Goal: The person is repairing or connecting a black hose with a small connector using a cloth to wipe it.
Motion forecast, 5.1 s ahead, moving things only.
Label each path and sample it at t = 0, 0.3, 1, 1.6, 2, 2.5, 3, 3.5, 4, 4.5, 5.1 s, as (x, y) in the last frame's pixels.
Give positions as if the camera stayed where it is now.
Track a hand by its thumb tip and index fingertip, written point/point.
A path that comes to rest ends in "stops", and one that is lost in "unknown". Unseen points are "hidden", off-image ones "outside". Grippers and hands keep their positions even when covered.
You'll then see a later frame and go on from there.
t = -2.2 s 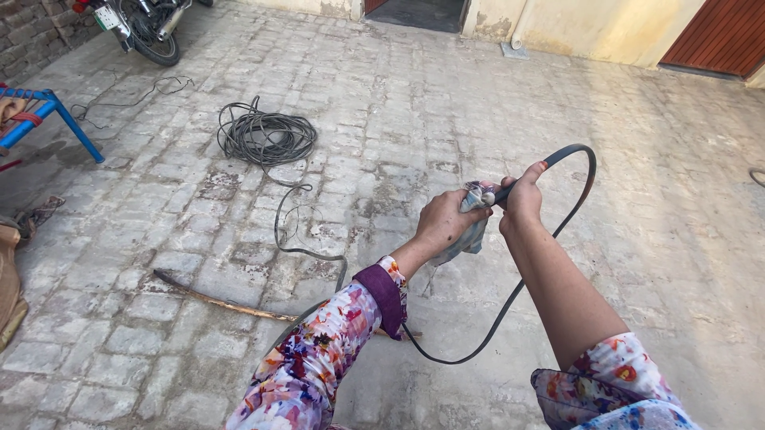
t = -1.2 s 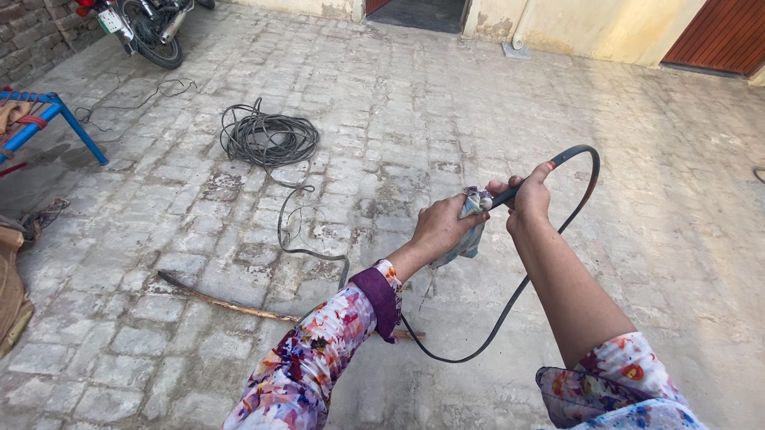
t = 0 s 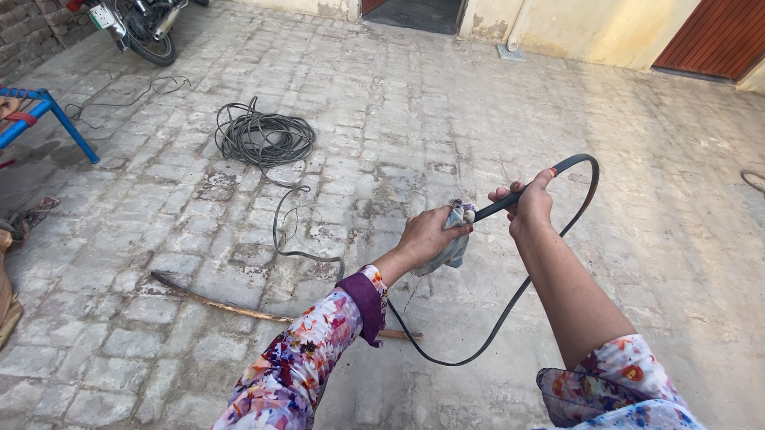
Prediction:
long black hose: (494, 208) (492, 210) (491, 216) (460, 204) (437, 179) (467, 188) (474, 211) (504, 233) (514, 246) (507, 269) (476, 269)
blue-grey patterned cloth: (454, 233) (451, 236) (448, 241) (431, 226) (404, 198) (423, 198) (429, 220) (458, 238) (472, 244) (469, 254) (459, 266)
left hand: (474, 230)/(455, 227) (472, 233)/(455, 230) (468, 240)/(451, 236) (434, 220)/(426, 207) (415, 198)/(407, 190) (435, 204)/(421, 201) (442, 225)/(429, 219) (466, 255)/(455, 238) (477, 258)/(466, 238) (463, 268)/(461, 251) (455, 272)/(457, 253)
right hand: (556, 168)/(519, 188) (554, 171)/(518, 189) (560, 174)/(524, 194) (439, 198)/(433, 214) (417, 172)/(425, 196) (456, 185)/(434, 190) (460, 204)/(440, 214) (489, 221)/(464, 230) (502, 228)/(477, 235) (480, 255)/(466, 260) (466, 261)/(468, 284)

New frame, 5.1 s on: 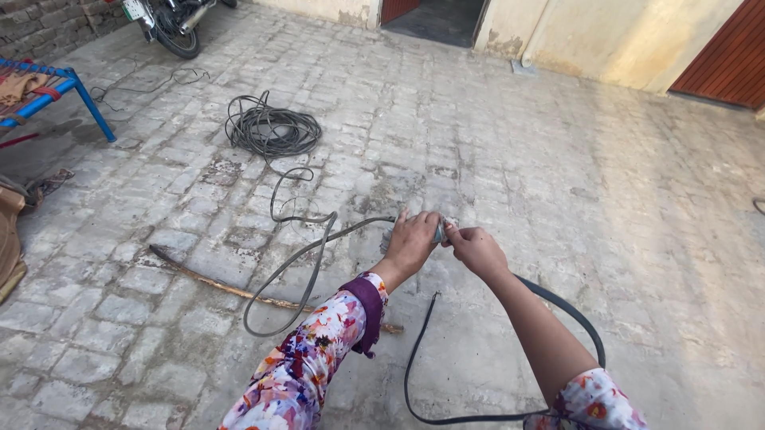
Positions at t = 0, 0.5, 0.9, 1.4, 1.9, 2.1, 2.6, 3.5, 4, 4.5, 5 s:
long black hose: (454, 235) (439, 237) (433, 238) (436, 208) (435, 211) (434, 211) (430, 216) (420, 203) (442, 212) stops
blue-grey patterned cloth: (439, 232) (414, 233) (415, 229) (422, 197) (417, 191) (417, 191) (408, 194) (374, 184) (425, 198) (430, 211) (426, 210)
left hand: (435, 237)/(437, 218) (406, 230)/(414, 238) (417, 219)/(427, 229) (415, 186)/(427, 193) (410, 182)/(424, 189) (411, 183)/(424, 189) (402, 186)/(413, 193) (380, 189)/(375, 185) (413, 215)/(418, 188) (420, 210)/(427, 200) (412, 208)/(421, 196)
right hand: (445, 226)/(447, 251) (432, 225)/(436, 246) (425, 230)/(430, 241) (424, 203)/(428, 206) (423, 205)/(428, 210) (422, 210)/(430, 211) (424, 219)/(433, 219) (428, 213)/(440, 214) (430, 214)/(443, 213) (435, 221)/(444, 216) (434, 221)/(442, 216)

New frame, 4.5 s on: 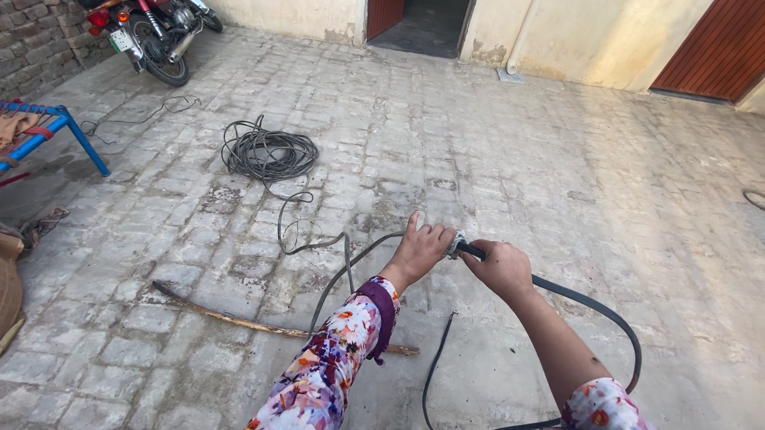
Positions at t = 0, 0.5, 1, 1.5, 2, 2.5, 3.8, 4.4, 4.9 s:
blue-grey patterned cloth: (454, 244) (450, 242) (440, 237) (430, 235) (450, 234) (451, 240) (435, 239) (429, 236) (423, 238)
left hand: (443, 243)/(450, 232) (434, 241)/(443, 228) (424, 238)/(434, 226) (416, 235)/(424, 224) (434, 233)/(439, 226) (435, 240)/(443, 231) (418, 236)/(427, 226) (411, 235)/(422, 222) (404, 237)/(415, 226)
right hand: (463, 257)/(471, 250) (462, 257)/(469, 250) (468, 258)/(475, 251) (474, 258)/(481, 250) (461, 252)/(473, 249) (454, 257)/(466, 254) (457, 264)/(469, 266) (461, 264)/(471, 266) (464, 268)/(476, 275)

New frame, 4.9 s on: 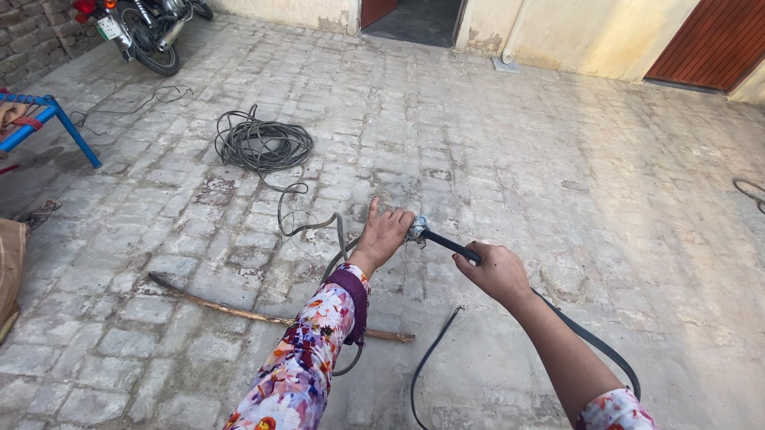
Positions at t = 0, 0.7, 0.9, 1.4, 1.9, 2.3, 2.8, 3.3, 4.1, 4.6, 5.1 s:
long black hose: (451, 245) (447, 239) (451, 260) (438, 228) (436, 229) (441, 236) (444, 240) (443, 239) (440, 242) (446, 240) (449, 233)
blue-grey patterned cloth: (416, 228) (415, 218) (414, 227) (422, 223) (423, 220) (424, 223) (424, 226) (420, 225) (411, 227) (413, 226) (432, 225)
left hand: (398, 227)/(408, 216) (401, 220)/(402, 210) (398, 222)/(402, 215) (408, 214)/(410, 209) (409, 215)/(414, 210) (405, 219)/(411, 212) (406, 222)/(412, 215) (403, 221)/(409, 212) (394, 226)/(398, 218) (397, 224)/(399, 219) (419, 233)/(417, 215)
right hand: (457, 258)/(469, 265) (453, 259)/(470, 257) (427, 203)/(429, 193) (428, 216)/(439, 239) (430, 210)/(432, 241) (424, 229)/(435, 246) (432, 246)/(445, 254) (437, 248)/(449, 253) (440, 255)/(451, 266) (442, 251)/(461, 268) (444, 214)/(445, 248)

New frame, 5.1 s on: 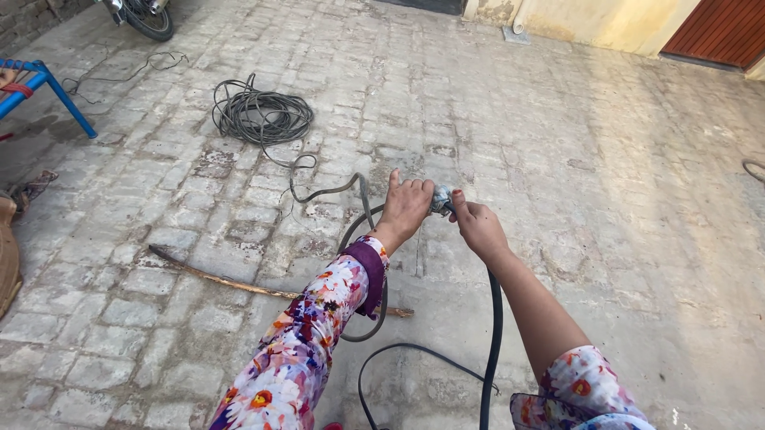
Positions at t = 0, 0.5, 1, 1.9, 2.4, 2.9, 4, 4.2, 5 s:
blue-grey patterned cloth: (441, 201) (432, 198) (438, 202) (425, 203) (421, 204) (403, 203) (454, 202) (447, 203) (437, 205)
left hand: (427, 208)/(426, 190) (415, 197)/(419, 187) (416, 201)/(422, 192) (412, 208)/(413, 193) (413, 213)/(409, 195) (397, 212)/(389, 195) (442, 215)/(439, 192) (432, 219)/(432, 194) (425, 207)/(424, 193)
right hand: (456, 189)/(454, 224) (433, 202)/(449, 221) (441, 220)/(454, 222) (443, 230)/(455, 234) (445, 233)/(457, 236) (455, 231)/(466, 235) (474, 177)/(474, 214) (462, 185)/(461, 217) (441, 203)/(457, 225)

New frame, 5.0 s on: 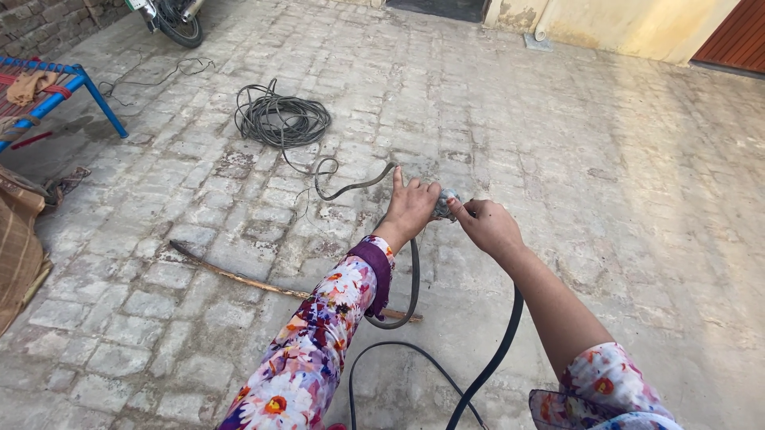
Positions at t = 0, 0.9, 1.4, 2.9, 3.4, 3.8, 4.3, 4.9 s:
long black hose: (466, 208) (445, 207) (443, 207) (480, 213) (482, 201) (483, 195) (527, 211) (580, 152)
blue-grey patterned cloth: (445, 205) (424, 201) (417, 200) (458, 210) (453, 201) (450, 192) (491, 212) (536, 134)
left hand: (433, 208)/(432, 193) (416, 214)/(410, 190) (409, 214)/(403, 189) (451, 224)/(446, 199) (459, 256)/(443, 246) (428, 219)/(422, 208) (382, 165)/(386, 157) (427, 232)/(422, 225)
right hand: (447, 202)/(463, 225) (450, 210)/(468, 224) (453, 212)/(472, 222) (464, 218)/(473, 210) (468, 204)/(479, 201) (468, 198)/(479, 197) (511, 213)/(517, 210) (553, 149)/(570, 138)

